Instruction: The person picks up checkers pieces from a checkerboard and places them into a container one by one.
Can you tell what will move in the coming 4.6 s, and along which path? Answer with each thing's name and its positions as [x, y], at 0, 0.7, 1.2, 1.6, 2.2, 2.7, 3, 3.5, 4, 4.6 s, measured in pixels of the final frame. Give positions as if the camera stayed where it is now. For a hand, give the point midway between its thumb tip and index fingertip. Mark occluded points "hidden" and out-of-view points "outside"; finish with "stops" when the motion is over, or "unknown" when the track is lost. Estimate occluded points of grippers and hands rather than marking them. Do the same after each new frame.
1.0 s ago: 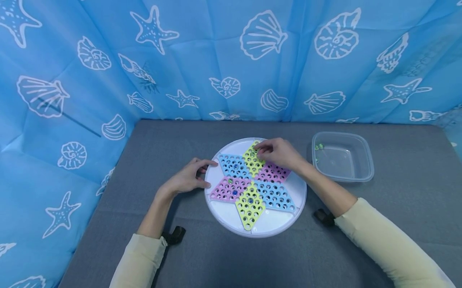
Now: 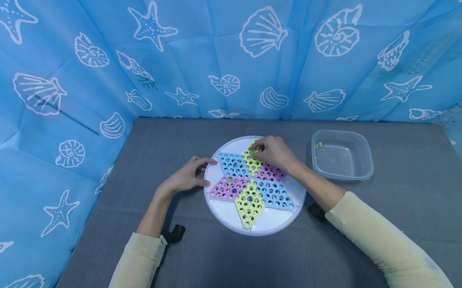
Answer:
green glass marble: [252, 152] [253, 151] [257, 150] [265, 148] [287, 142] [309, 140] [318, 142] [322, 144] [319, 149] [317, 151]
right hand: [254, 153] [256, 153] [260, 152] [268, 148] [290, 142] [312, 140] [320, 141] [325, 140] [322, 147] [321, 151]

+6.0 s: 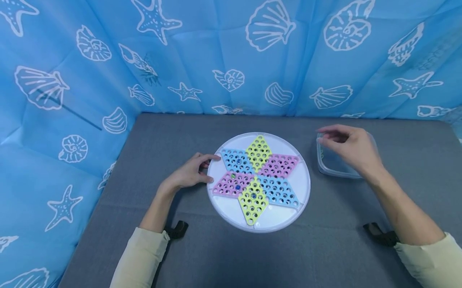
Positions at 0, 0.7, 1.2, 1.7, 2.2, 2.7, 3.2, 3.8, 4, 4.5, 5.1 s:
dark blue glass marble: [253, 195] [253, 195] [253, 195] [253, 195] [253, 195] [253, 195] [254, 195] [258, 194] [261, 191] [274, 183] [287, 178]
right hand: [324, 136] [297, 158] [278, 172] [266, 186] [262, 192] [257, 196] [256, 198] [260, 196] [263, 195] [276, 187] [289, 181]

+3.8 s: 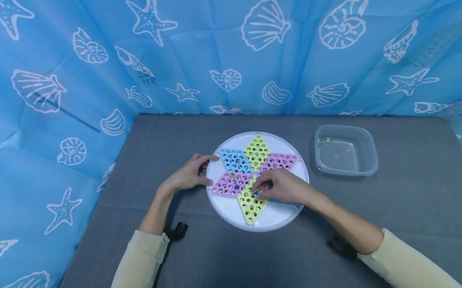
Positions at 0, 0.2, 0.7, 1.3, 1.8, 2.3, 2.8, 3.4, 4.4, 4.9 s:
dark blue glass marble: [256, 193] [259, 190] [272, 182] [285, 177] [299, 170] [316, 160] [325, 150] [326, 146] stops
right hand: [259, 196] [262, 194] [274, 186] [287, 179] [301, 172] [317, 161] [328, 152] [328, 147] stops

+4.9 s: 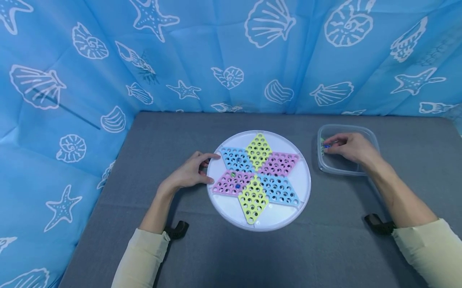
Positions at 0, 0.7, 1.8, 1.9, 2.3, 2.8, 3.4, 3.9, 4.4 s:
right hand: [331, 147] [333, 134] [290, 154] [286, 156] [272, 161] [262, 164] [254, 165] [247, 161] [243, 162]

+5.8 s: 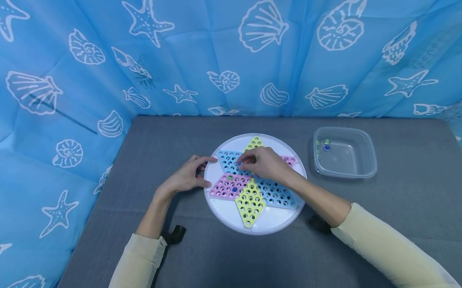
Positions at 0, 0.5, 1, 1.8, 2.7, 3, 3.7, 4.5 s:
blue glass marble: [239, 164] [250, 159] [266, 154] [295, 151] [326, 140] [327, 142] [327, 141] [322, 146]
right hand: [243, 166] [254, 161] [267, 155] [297, 153] [327, 141] [329, 142] [329, 140] [326, 147]

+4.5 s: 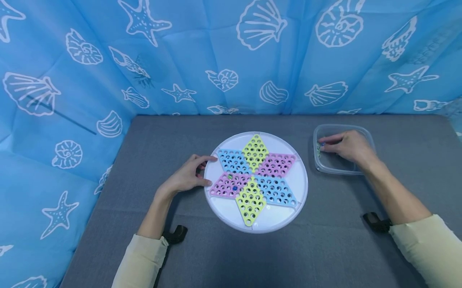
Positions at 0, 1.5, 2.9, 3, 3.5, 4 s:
right hand: [326, 145] [321, 137] [259, 169] [256, 170] [245, 179] [239, 184]

